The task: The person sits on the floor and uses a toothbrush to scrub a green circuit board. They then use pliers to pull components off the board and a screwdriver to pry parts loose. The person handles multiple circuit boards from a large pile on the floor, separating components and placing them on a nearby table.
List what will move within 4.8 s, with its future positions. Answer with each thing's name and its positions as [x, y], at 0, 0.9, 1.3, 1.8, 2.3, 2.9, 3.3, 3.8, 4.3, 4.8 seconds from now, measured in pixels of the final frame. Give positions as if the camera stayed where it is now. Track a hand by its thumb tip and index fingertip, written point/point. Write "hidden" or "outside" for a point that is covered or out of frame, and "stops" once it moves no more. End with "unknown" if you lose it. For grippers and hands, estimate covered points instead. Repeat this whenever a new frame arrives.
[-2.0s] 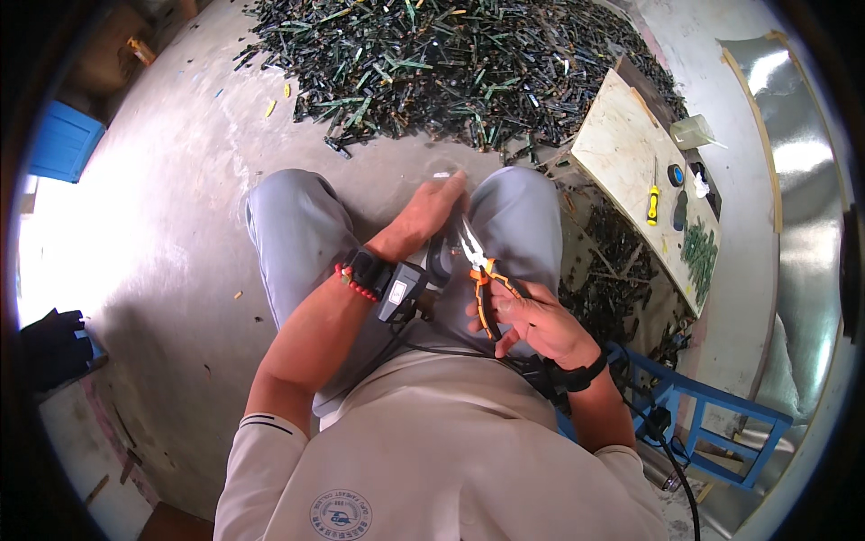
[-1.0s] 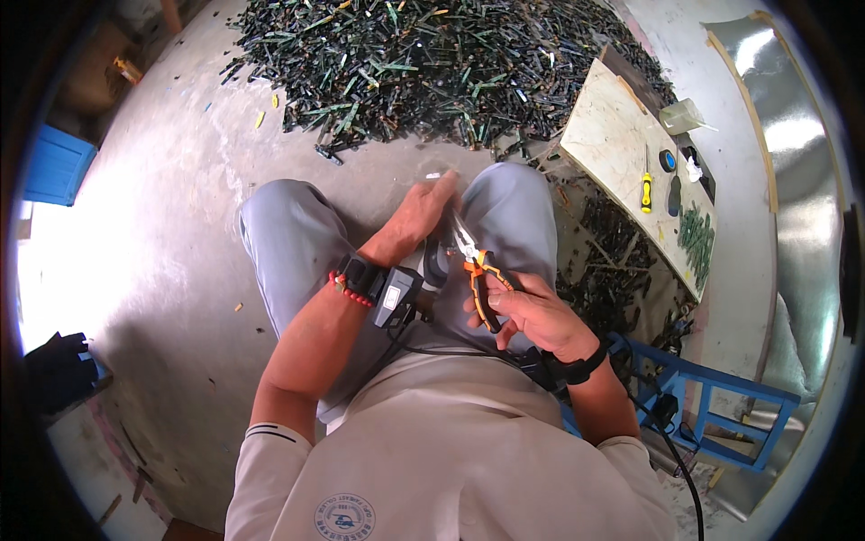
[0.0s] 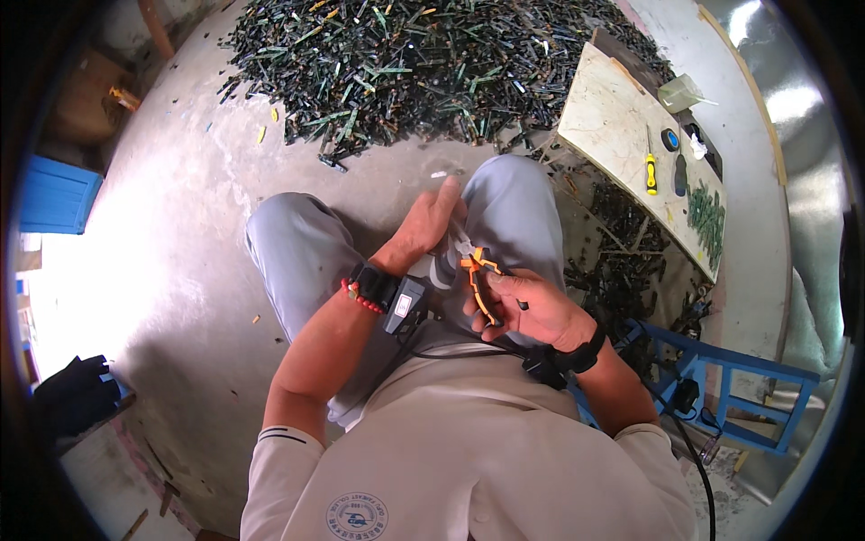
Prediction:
orange-handled needle-nose pliers: [476, 264] [495, 255] [497, 251] [493, 227] [478, 267] [484, 250] [471, 248] [464, 243] [481, 231] [475, 231]
narrow green circuit board with black casing: [457, 215] [479, 193] [480, 190] [455, 183] [437, 199] [458, 195] [443, 196] [443, 193] [450, 186] [451, 176]
left hand: [451, 176]/[459, 219] [457, 180]/[470, 234] [461, 185]/[466, 231] [441, 182]/[454, 225] [419, 172]/[429, 211] [438, 176]/[443, 215] [425, 174]/[430, 216] [426, 176]/[419, 214] [420, 178]/[423, 228] [430, 182]/[422, 216]
right hand: [495, 274]/[470, 284] [496, 267]/[479, 274] [492, 263]/[480, 267] [498, 246]/[505, 229] [491, 274]/[465, 290] [498, 259]/[472, 277] [476, 258]/[462, 269] [464, 262]/[468, 261] [488, 242]/[477, 257] [481, 241]/[471, 257]

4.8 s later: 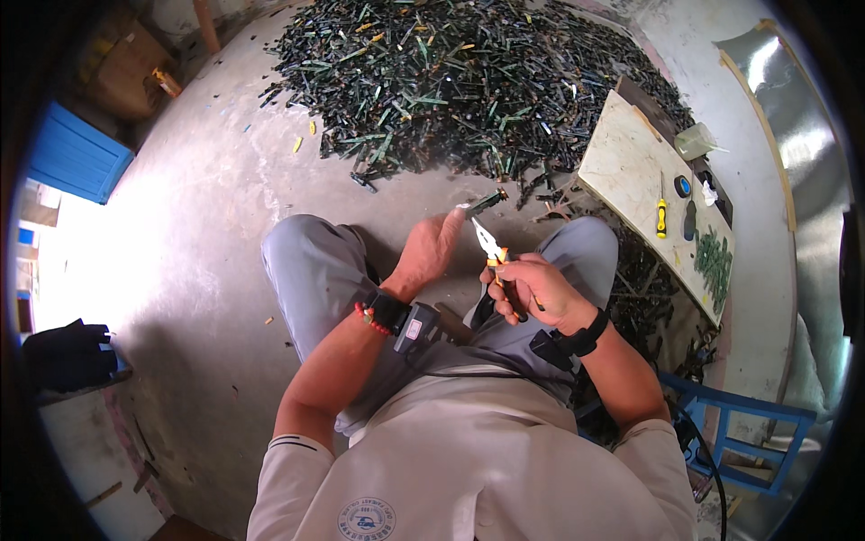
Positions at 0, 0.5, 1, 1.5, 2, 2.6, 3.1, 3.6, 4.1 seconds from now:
orange-handled needle-nose pliers: [496, 258] [492, 251] [512, 238] [492, 274] [474, 266] [488, 241] [495, 266] [484, 295] [474, 279]
narrow green circuit board with black casing: [478, 207] [472, 203] [470, 208] [454, 228] [449, 205] [447, 212] [460, 221] [447, 237] [460, 217]
left hand: [459, 210]/[447, 241] [451, 209]/[444, 247] [454, 208]/[437, 247] [440, 199]/[438, 246] [433, 197]/[447, 251] [438, 201]/[443, 250] [423, 191]/[454, 240] [429, 194]/[454, 229] [435, 199]/[440, 243]
right hand: [500, 268]/[490, 283] [494, 270]/[503, 256] [520, 259]/[525, 230] [498, 280]/[488, 298] [475, 281]/[468, 292] [503, 253]/[510, 240] [503, 280]/[487, 289] [506, 299]/[470, 313] [478, 292]/[461, 299]

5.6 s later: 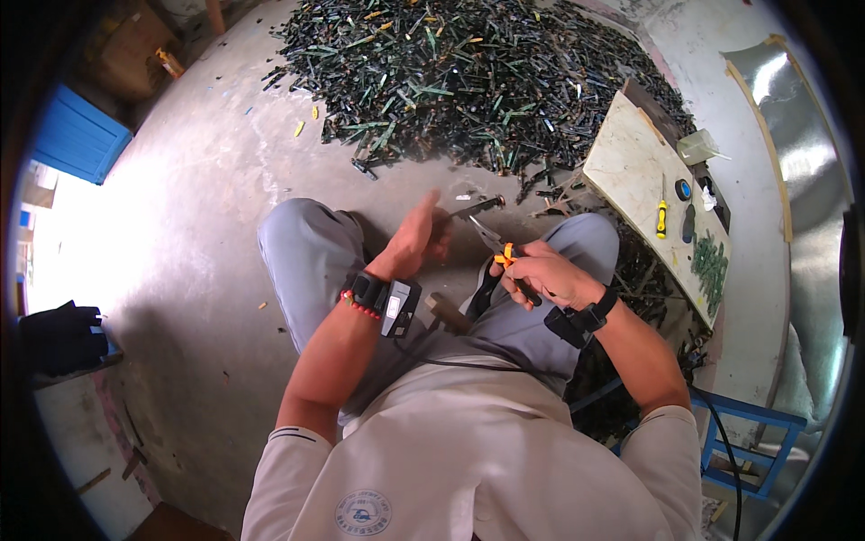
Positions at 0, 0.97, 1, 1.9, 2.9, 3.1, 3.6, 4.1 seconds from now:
orange-handled needle-nose pliers: [504, 254] [491, 197] [487, 200] [442, 238] [513, 167] [515, 186] [504, 210] [508, 217]
narrow black-cased circuit board: hidden hidden hidden hidden [491, 194] [493, 204] [480, 220] [481, 230]
left hand: [436, 187]/[441, 229] [448, 204]/[448, 234] [456, 211]/[453, 238] [491, 255]/[480, 265] [460, 191]/[482, 227] [464, 195]/[480, 231] [458, 209]/[474, 247] [467, 218]/[475, 258]
right hand: [511, 270]/[498, 274] [478, 208]/[479, 220] [477, 214]/[478, 224] [438, 252]/[447, 244] [496, 198]/[490, 186] [501, 208]/[492, 199] [485, 225]/[487, 220] [493, 230]/[490, 229]

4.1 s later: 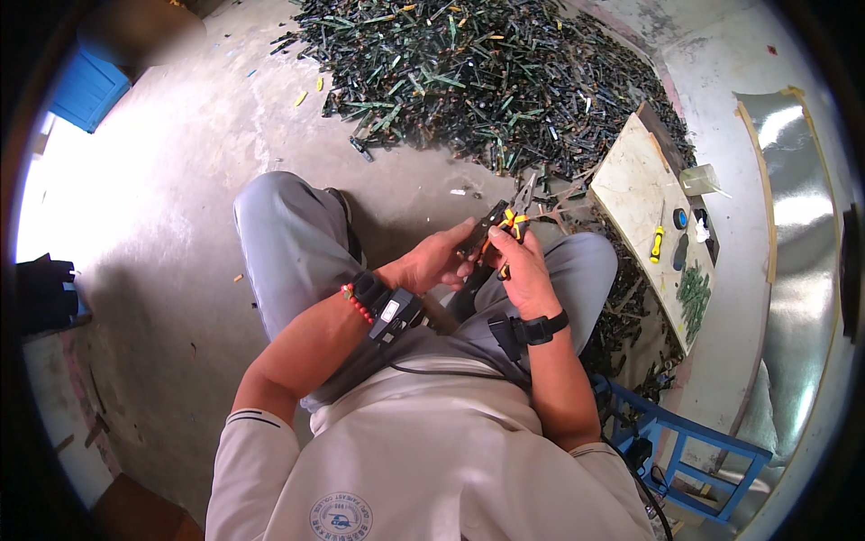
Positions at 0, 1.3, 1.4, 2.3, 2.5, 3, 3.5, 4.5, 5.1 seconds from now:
orange-handled needle-nose pliers: [514, 220] [501, 278] [523, 268] [635, 207] stops
yellow-handled screwdriver: [660, 233] [660, 233] [660, 233] [661, 223] [659, 231] [635, 225] [503, 270] [499, 261] [495, 263]
narrow black-cased circuit board: [482, 230] [472, 222] [472, 223] [459, 221] [458, 220] [456, 221] [458, 212] [462, 216] [462, 218]
left hand: [470, 215]/[473, 257] [457, 222]/[447, 246] [457, 225]/[448, 244] [441, 209]/[437, 249] [440, 208]/[436, 247] [440, 206]/[435, 248] [442, 202]/[444, 245] [469, 234]/[451, 256] [465, 239]/[445, 254]
right hand: [495, 232]/[491, 230] [494, 295]/[479, 286] [511, 283]/[499, 276] [650, 212]/[664, 220] [651, 228]/[661, 233] [638, 240]/[630, 239] [514, 278]/[506, 286] [506, 274]/[512, 257] [501, 273]/[511, 272]

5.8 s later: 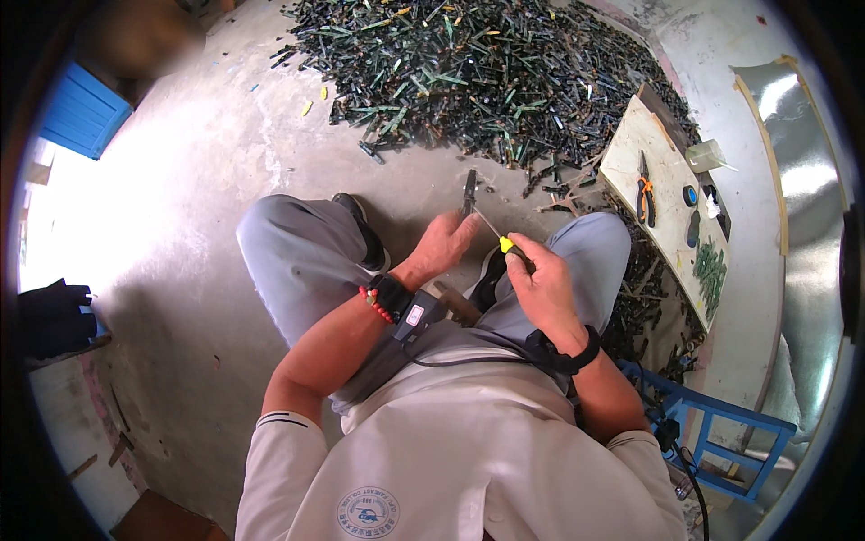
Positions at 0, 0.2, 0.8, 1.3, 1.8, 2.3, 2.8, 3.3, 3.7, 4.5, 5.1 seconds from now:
narrow black-cased circuit board: [469, 197] [479, 208] [480, 211] [479, 212] [470, 205] [469, 207] [468, 205] [488, 225] [475, 208] stops
left hand: [476, 215]/[469, 240] [487, 230]/[479, 253] [489, 226]/[474, 251] [486, 230]/[471, 250] [478, 222]/[464, 248] [478, 222]/[463, 255] [477, 221]/[464, 254] [494, 238]/[477, 266] [483, 224]/[468, 250] [474, 217]/[459, 251] [476, 218]/[460, 253]
right hand: [511, 256]/[511, 234] [510, 258]/[507, 236] [533, 257]/[526, 247] [528, 254]/[523, 251] [511, 262]/[510, 239] [524, 252]/[520, 229] [520, 246]/[515, 236] [529, 237]/[515, 234] [530, 252]/[525, 243] [517, 248]/[514, 237] [518, 248]/[518, 235]

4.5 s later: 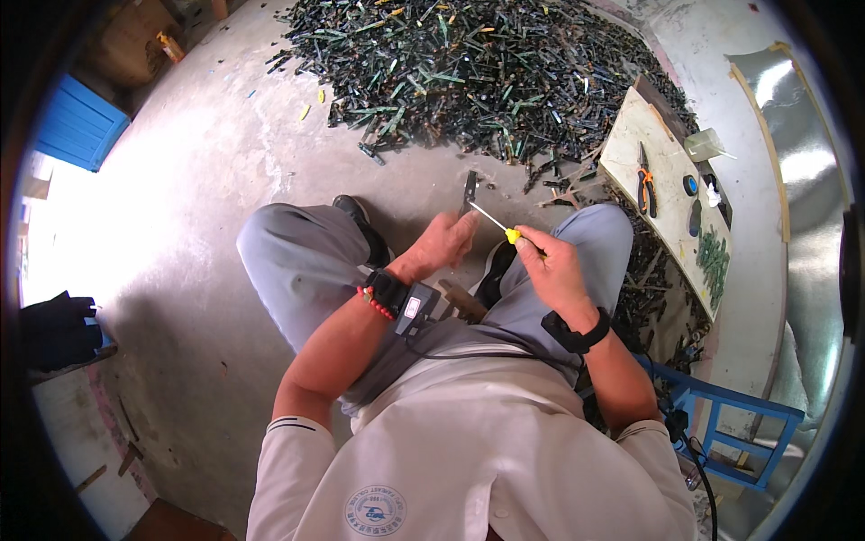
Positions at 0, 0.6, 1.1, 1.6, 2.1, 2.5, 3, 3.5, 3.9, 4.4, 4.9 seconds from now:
yellow-handled screwdriver: [512, 235] [513, 237] [518, 236] [521, 230] [520, 235] [537, 236] [531, 243] stops
narrow black-cased circuit board: [469, 197] [472, 202] [473, 200] [471, 204] [494, 223] [487, 209] [482, 208] [478, 211] [475, 214] [482, 211] [482, 210]
left hand: [476, 213]/[463, 248] [479, 214]/[464, 249] [480, 213]/[466, 247] [482, 217]/[464, 251] [499, 238]/[476, 267] [491, 228]/[472, 259] [488, 225]/[472, 253] [487, 227]/[469, 258] stops
right hand: [520, 242]/[517, 231] [522, 242]/[521, 230] [524, 247]/[528, 226] [534, 247]/[528, 223] [533, 244]/[527, 226] [547, 247]/[546, 229] [539, 255]/[541, 242] [533, 254]/[533, 235] [537, 250]/[533, 229] [541, 250]/[538, 231] [541, 256]/[538, 232]

